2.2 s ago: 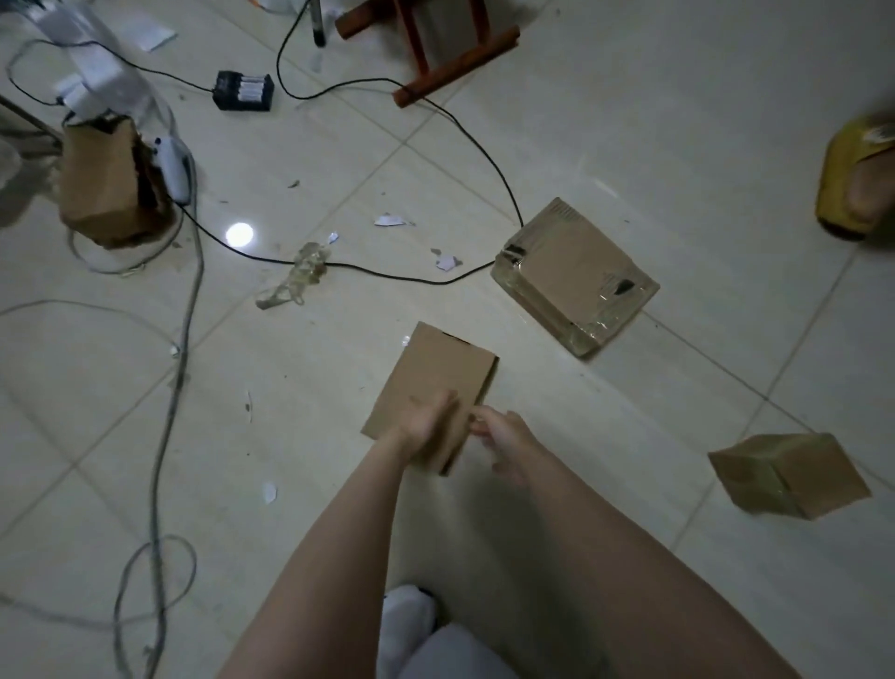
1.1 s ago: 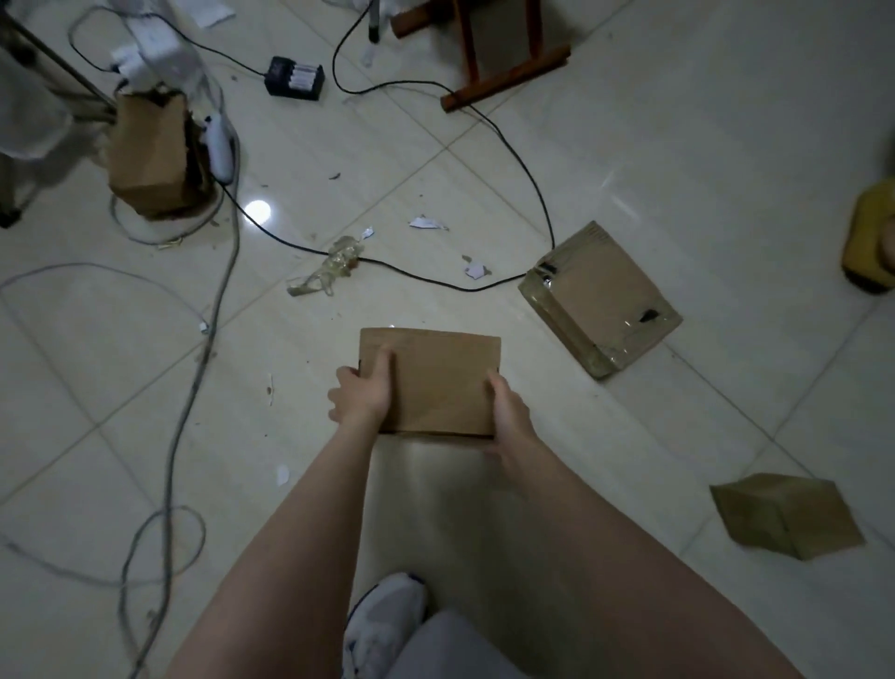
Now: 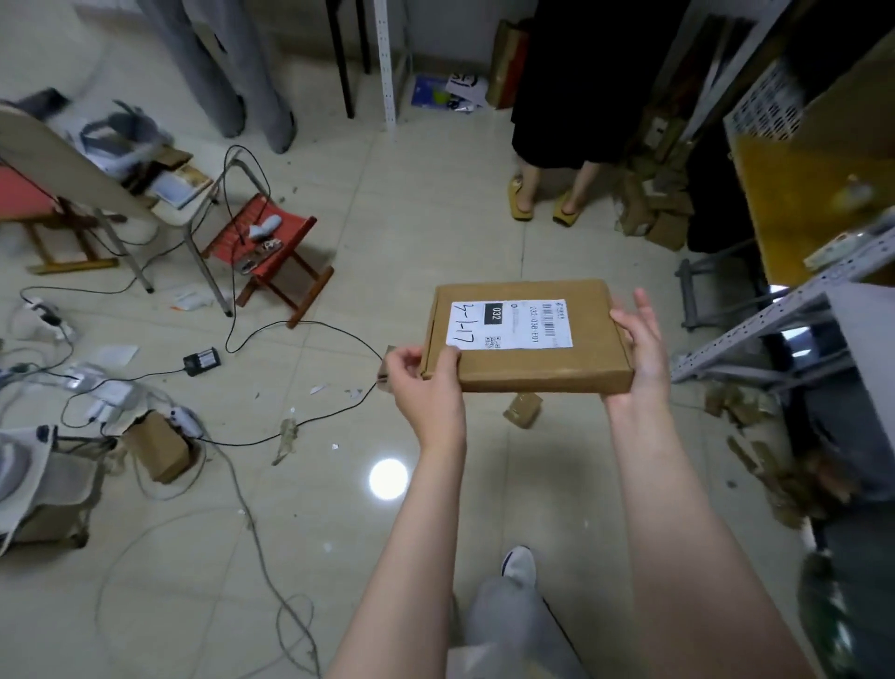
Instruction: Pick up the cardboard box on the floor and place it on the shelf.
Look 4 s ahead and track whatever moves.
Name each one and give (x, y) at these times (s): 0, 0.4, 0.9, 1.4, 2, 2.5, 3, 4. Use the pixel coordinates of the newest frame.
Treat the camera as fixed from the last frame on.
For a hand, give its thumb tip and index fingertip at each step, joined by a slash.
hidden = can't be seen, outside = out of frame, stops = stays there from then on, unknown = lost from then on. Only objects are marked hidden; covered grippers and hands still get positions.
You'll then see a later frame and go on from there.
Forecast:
flat cardboard box marked 3-1-17: (529, 336) (624, 358) outside hidden hidden hidden hidden hidden
left hand: (450, 349)/(427, 354) (532, 344)/(501, 319) (773, 348)/(719, 304) outside unknown
right hand: (602, 315)/(626, 291) (718, 372)/(741, 341) outside unknown

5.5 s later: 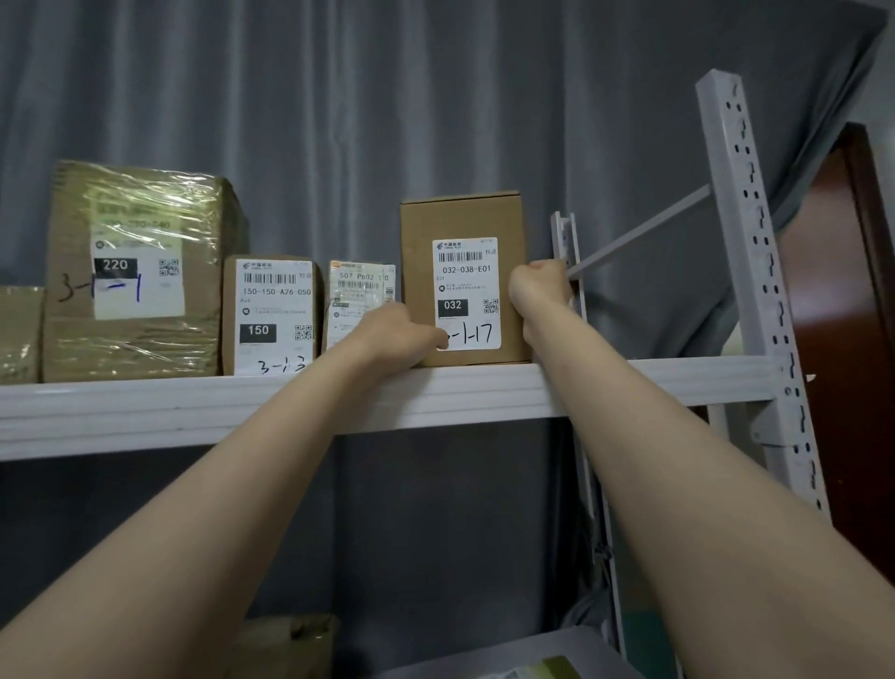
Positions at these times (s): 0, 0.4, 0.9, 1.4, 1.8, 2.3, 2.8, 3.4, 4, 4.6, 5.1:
left hand: (447, 337)/(427, 351) (452, 347)/(447, 350) (449, 344)/(431, 345) (453, 351)/(439, 353) (452, 351)/(437, 350) (457, 350)/(442, 348) (460, 330)/(447, 338) (8, 485)/(28, 467) unknown
right hand: (522, 276)/(521, 267) (506, 310)/(503, 299) (507, 332)/(508, 318) (507, 350)/(509, 335) (504, 351)/(509, 337) (475, 349)/(509, 323) (483, 275)/(496, 270) (102, 329)/(100, 358) unknown

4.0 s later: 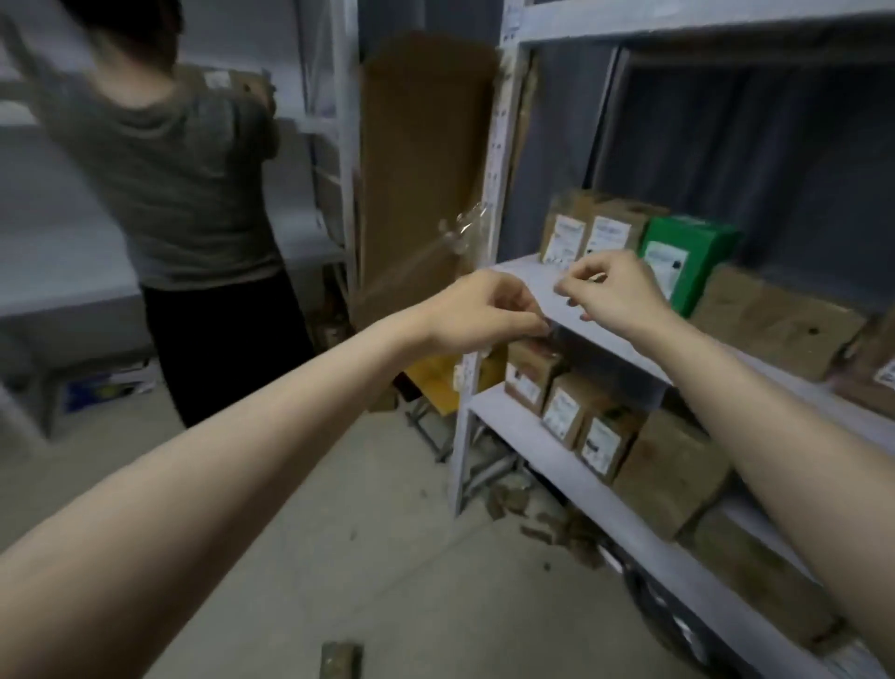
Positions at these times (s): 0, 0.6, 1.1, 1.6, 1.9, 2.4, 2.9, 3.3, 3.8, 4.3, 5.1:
taped cardboard box marked 3-1-13: hidden hidden outside outside outside outside (175, 550) (250, 483) (338, 524) (523, 460) hidden
left hand: (542, 325)/(533, 327) (315, 525)/(311, 533) outside outside outside outside (82, 571)/(96, 595) (175, 506)/(184, 519) (260, 561)/(269, 552) (472, 519)/(470, 510) outside
right hand: (555, 283)/(558, 297) (335, 491)/(337, 495) (202, 651)/(202, 643) outside outside outside (189, 570)/(169, 580) (269, 528)/(236, 535) (354, 580)/(359, 558) (582, 561)/(580, 525) unknown

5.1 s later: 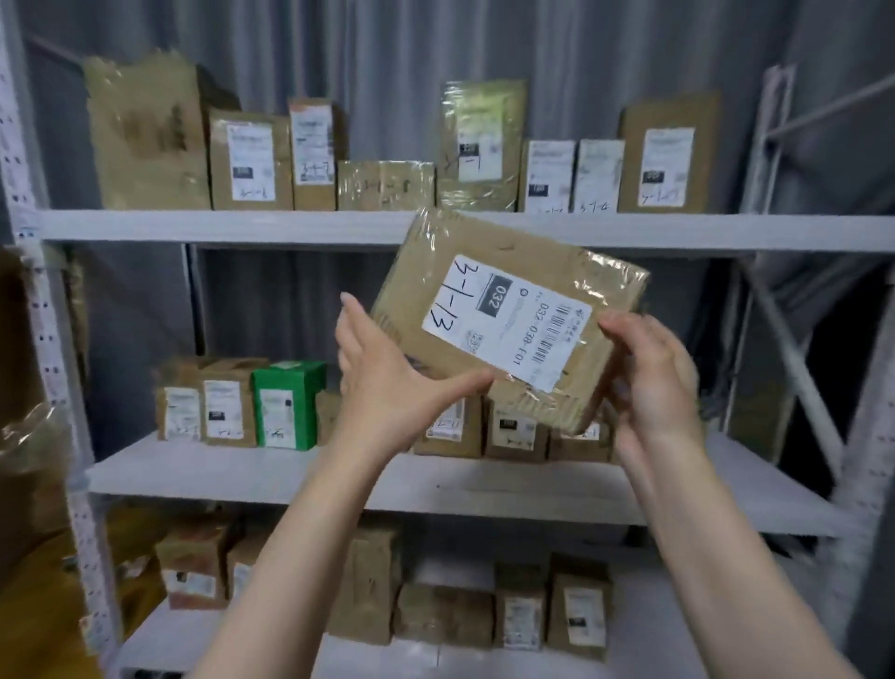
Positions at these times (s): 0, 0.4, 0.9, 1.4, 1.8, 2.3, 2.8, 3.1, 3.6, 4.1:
taped cardboard box marked 3-1-13: (509, 319) (562, 215) (496, 172) (503, 164) (608, 139) (750, 125) (799, 130) (784, 141) (769, 153) (755, 158)
left hand: (500, 372)/(351, 284) (541, 300)/(497, 119) (462, 244)/(483, 119) (478, 204)/(479, 121) (583, 165)/(555, 105) (722, 142)/(689, 96) (733, 165)/(719, 145) (729, 187)/(722, 177) (702, 200)/(702, 202) (707, 199)/(705, 199)
right hand: (595, 318)/(610, 311) (564, 167)/(641, 108) (450, 155)/(469, 33) (527, 114)/(542, 30) (687, 115)/(755, 32) (780, 152)/(829, 116) (826, 157)/(863, 133) (821, 179)/(845, 162) (803, 199)/(815, 192) (795, 207)/(808, 197)

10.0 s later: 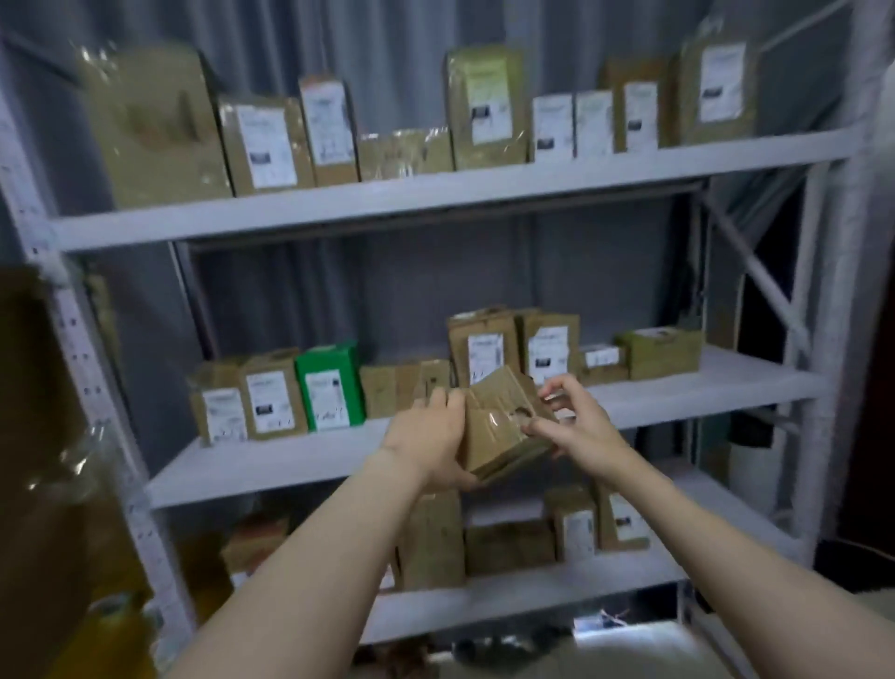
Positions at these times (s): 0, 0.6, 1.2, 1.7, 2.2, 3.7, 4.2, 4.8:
small cardboard box with 220 label: (501, 423) (696, 115) (631, 10) (619, 61) (694, 58) (814, 71) (819, 72) (865, 110)
left hand: (484, 474)/(462, 394) (708, 118)/(659, 109) (582, 36)/(622, 46) (608, 91)/(572, 42) (667, 91)/outside (790, 96)/(797, 87) (799, 93)/(800, 86) (838, 114)/(826, 110)
right hand: (521, 423)/(540, 400) outside/(770, 12) outside outside (734, 39)/(747, 3) (813, 88)/(842, 73) (821, 76)/(833, 84) (852, 127)/(860, 126)

